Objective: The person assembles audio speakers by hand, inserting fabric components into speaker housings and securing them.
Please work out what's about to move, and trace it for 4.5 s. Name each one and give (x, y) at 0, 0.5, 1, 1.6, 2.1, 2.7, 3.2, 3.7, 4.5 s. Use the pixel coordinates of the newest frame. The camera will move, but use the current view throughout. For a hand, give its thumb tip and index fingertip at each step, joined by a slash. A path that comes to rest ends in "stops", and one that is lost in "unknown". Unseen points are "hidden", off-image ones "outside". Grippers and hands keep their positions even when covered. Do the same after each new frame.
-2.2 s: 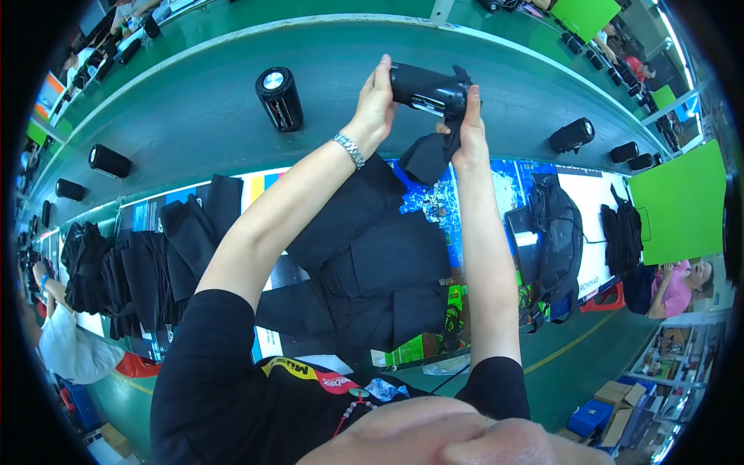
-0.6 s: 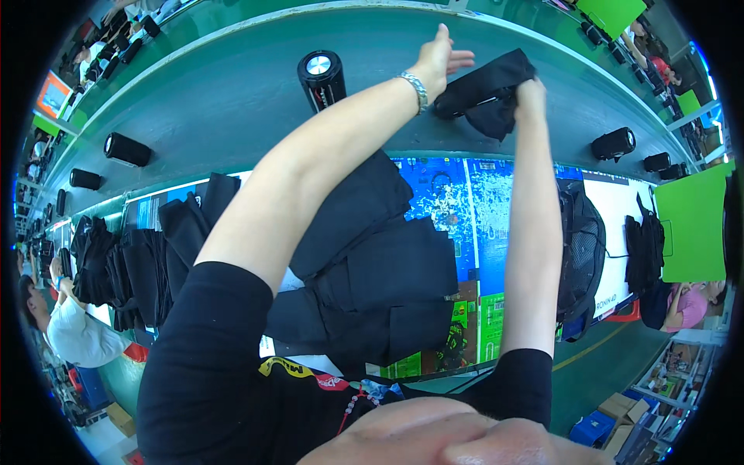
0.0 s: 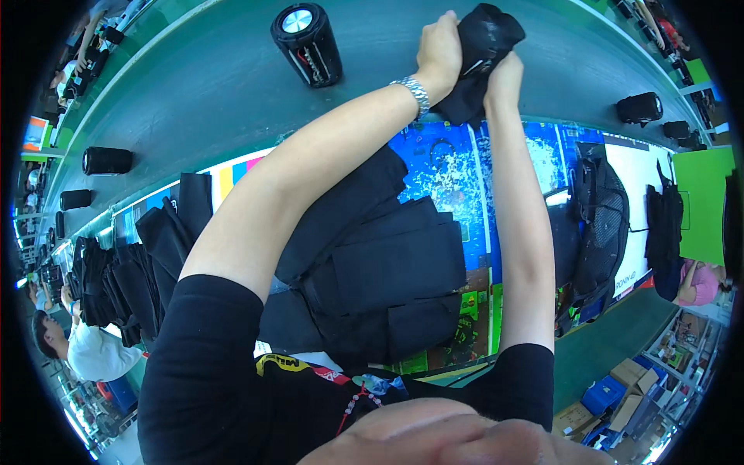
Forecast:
black cylindrical speaker: (479, 49) (504, 53) (475, 48) (583, 57) stops
black cylindrical speaker: (307, 44) (307, 44) (307, 44) (307, 44) (307, 44) (307, 44) (307, 44) (307, 44) (371, 60)
black fabric sleeve: (488, 35) (507, 40) (480, 40) (480, 53) stops
black fabric sleeve: hidden hidden hidden (474, 151) (254, 114) (346, 153) (470, 30) (383, 20) (353, 74)
black fabric sleeves: (462, 102) (488, 99) (470, 88) (492, 145) (413, 207) (408, 216) (484, 105) (417, 81) (407, 108)
left hand: (449, 10)/(465, 39) outside/(500, 15) (450, 2)/(460, 6) (484, 120)/(470, 101) (241, 123)/(255, 105) (306, 130)/(343, 108) (439, 7)/(433, 11) outside/(364, 3) (342, 29)/(349, 44)
right hand: (506, 33)/(492, 33) (529, 24)/(511, 15) (499, 29)/(493, 32) (518, 52)/(502, 52) (417, 120)/(436, 123) (371, 140)/(366, 119) (515, 22)/(514, 15) outside/(417, 10) (384, 57)/(384, 51)

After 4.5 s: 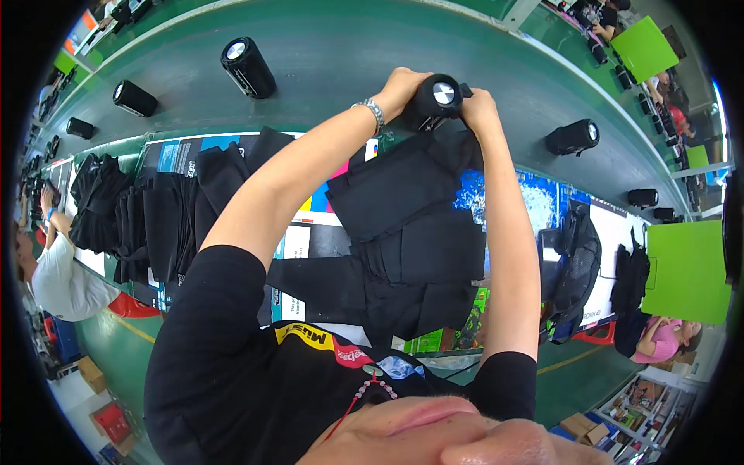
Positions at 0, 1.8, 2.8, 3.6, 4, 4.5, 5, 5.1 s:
black cylindrical speaker: (435, 101) (471, 104) (478, 113) (476, 115) (509, 126) (524, 147) stops
black fabric sleeve: (430, 108) (463, 89) (476, 110) (473, 123) (504, 131) (520, 148) stops
black fabric sleeve: hidden hidden hidden hidden hidden hidden (347, 164) (334, 154)
black fabric sleeves: (459, 146) (459, 141) (477, 142) (477, 151) (495, 157) (435, 172) (385, 182) (396, 184)
left hand: (439, 73)/(436, 85) (487, 65)/(471, 60) (450, 43)/(485, 71) (472, 78)/(480, 89) (482, 85)/(490, 102) (429, 157)/(430, 138) (315, 139)/(337, 144) (302, 132)/(325, 138)
right hand: (456, 104)/(455, 100) (463, 82)/(465, 81) (495, 57)/(488, 68) (491, 81)/(488, 87) (526, 112)/(520, 113) (470, 120)/(463, 108) (394, 146)/(398, 139) (408, 144)/(425, 150)

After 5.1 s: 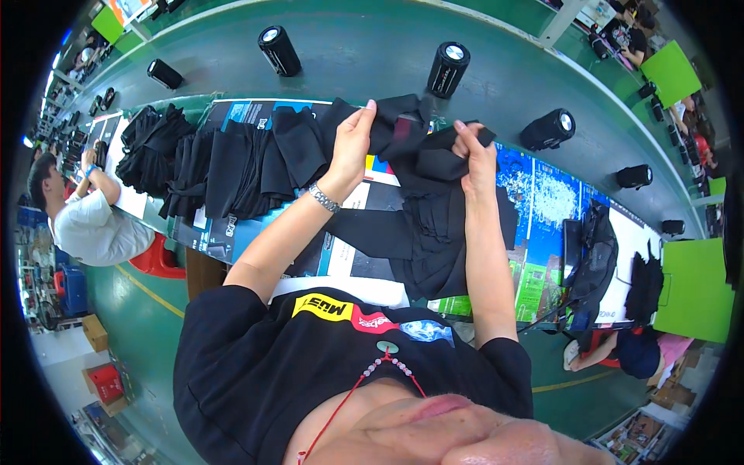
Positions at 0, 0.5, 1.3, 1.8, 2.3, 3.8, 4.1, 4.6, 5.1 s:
black cylindrical speaker: (448, 70) (448, 70) (448, 70) (448, 70) (448, 70) (468, 60) (505, 63) (518, 73) (541, 100)
black fabric sleeve: (395, 126) (394, 151) (494, 95) (467, 60) (423, 80) (472, 69) (494, 69) (503, 84) (529, 75)
black fabric sleeves: (443, 157) (449, 157) (503, 137) (470, 103) (458, 118) (469, 134) (504, 121) (488, 129) (532, 154)
left hand: (371, 103)/(388, 111) (406, 121)/(410, 111) (475, 82)/(479, 83) (451, 39)/(449, 49) (422, 53)/(421, 66) (434, 53)/(464, 50) (437, 41)/(446, 47) (513, 63)/(503, 63) (518, 68)/(521, 65)
right hand: (455, 125)/(469, 132) (435, 156)/(436, 142) (517, 97)/(518, 93) (485, 60)/(482, 60) (443, 76)/(448, 83) (483, 87)/(488, 87) (485, 88)/(509, 65) (493, 87)/(508, 86) (523, 122)/(536, 107)

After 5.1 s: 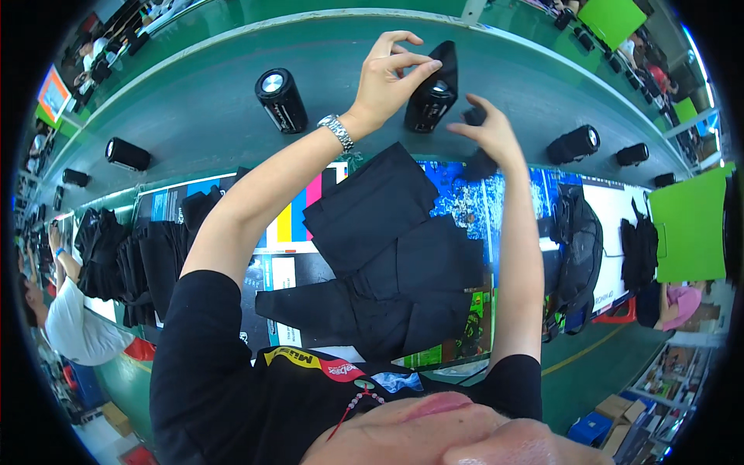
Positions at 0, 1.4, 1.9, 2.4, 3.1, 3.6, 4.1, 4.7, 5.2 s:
black cylindrical speaker: (281, 100) (281, 100) (281, 100) (281, 100) (281, 100) (281, 100) (281, 100) (416, 94) (424, 101)
black fabric sleeve: (437, 77) (495, 122) stops
black fabric sleeve: hidden hidden (302, 214) (268, 198) (271, 242) (387, 80) (402, 86) (413, 101) (424, 110)
black fabric sleeves: (479, 157) (400, 178) (338, 208) (328, 226) (344, 257) (404, 128) (438, 131) (431, 140) (439, 148)
left hand: (431, 64)/(435, 58) (404, 156)/(404, 147) (283, 183)/(297, 183) (251, 179)/(271, 178) (272, 200)/(291, 186) (362, 66)/(362, 63) (388, 73)/(388, 83) (401, 83)/(401, 85) (435, 91)/(425, 58)
right hand: (459, 123)/(473, 99) (421, 111)/(415, 116) (328, 160)/(324, 161) (307, 201)/(313, 189) (308, 193)/(311, 188) (418, 64)/(421, 62) (431, 82)/(431, 89) (436, 101)/(439, 103) (446, 107)/(450, 107)

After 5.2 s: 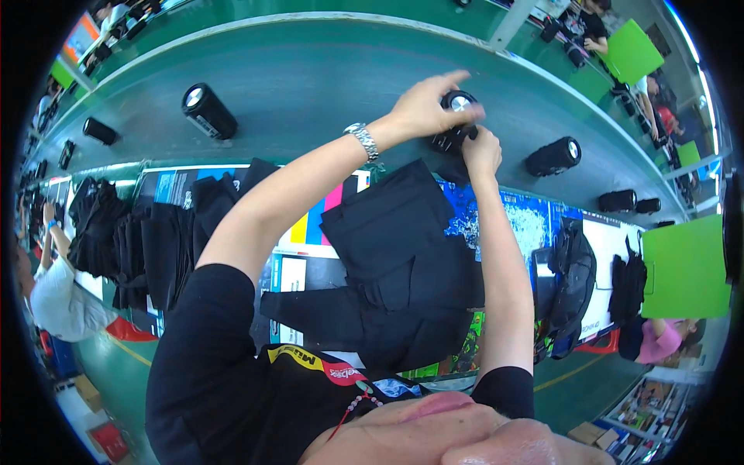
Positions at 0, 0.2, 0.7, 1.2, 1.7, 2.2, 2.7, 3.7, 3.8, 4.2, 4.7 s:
black cylindrical speaker: (455, 122) (426, 129) (400, 114) (437, 108) (449, 113) (462, 109) (449, 105) (394, 201) stops
black fabric sleeve: (452, 130) (439, 122) (399, 85) (433, 97) (451, 87) (459, 97) (446, 110) (388, 209) stops
black fabric sleeves: (456, 167) (453, 165) (407, 162) (422, 159) (452, 164) hidden hidden (255, 188) (257, 190) (245, 229) (295, 155)
left hand: (468, 115)/(461, 80) (437, 112)/(422, 80) (367, 71)/(362, 62) (430, 72)/(426, 69) (431, 77)/(432, 68) (436, 56)/(456, 76) (430, 78)/(448, 94) (242, 189)/(243, 181) (257, 213)/(254, 204) (225, 204)/(243, 185) (262, 134)/(287, 120)
right hand: (468, 130)/(471, 130) (463, 115)/(471, 122) (396, 117)/(433, 88) (410, 115)/(449, 97) (429, 133)/(458, 102) (465, 58)/(453, 69) (469, 93)/(463, 95) (294, 159)/(294, 159) (281, 173)/(282, 168) (266, 222)/(268, 202) (326, 133)/(320, 128)

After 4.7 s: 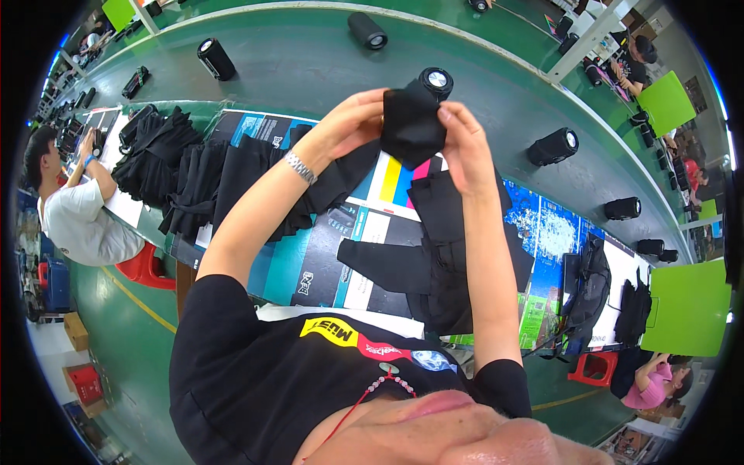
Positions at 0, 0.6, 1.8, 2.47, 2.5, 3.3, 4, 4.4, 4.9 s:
black cylindrical speaker: (434, 88) (434, 88) (490, 103) (501, 95) (501, 92) (502, 97) (551, 129) (563, 135) (578, 147)
black fabric sleeves: (412, 123) (452, 92) (468, 125) (461, 108) (460, 106) (476, 109) (494, 117) (500, 109) (511, 111)
left hand: (389, 98)/(407, 95) (436, 75)/(435, 85) (465, 70)/(481, 88) (474, 56)/(473, 57) (478, 61)/(474, 61) (498, 88)/(484, 80) (505, 96)/(502, 91) (519, 76)/(511, 71) (518, 93)/(516, 85)
right hand: (443, 113)/(438, 108) (471, 81)/(467, 84) (480, 122)/(480, 127) (456, 109)/(482, 79) (454, 105)/(483, 76) (473, 98)/(482, 94) (491, 109)/(500, 110) (502, 113)/(507, 115) (507, 118)/(515, 119)

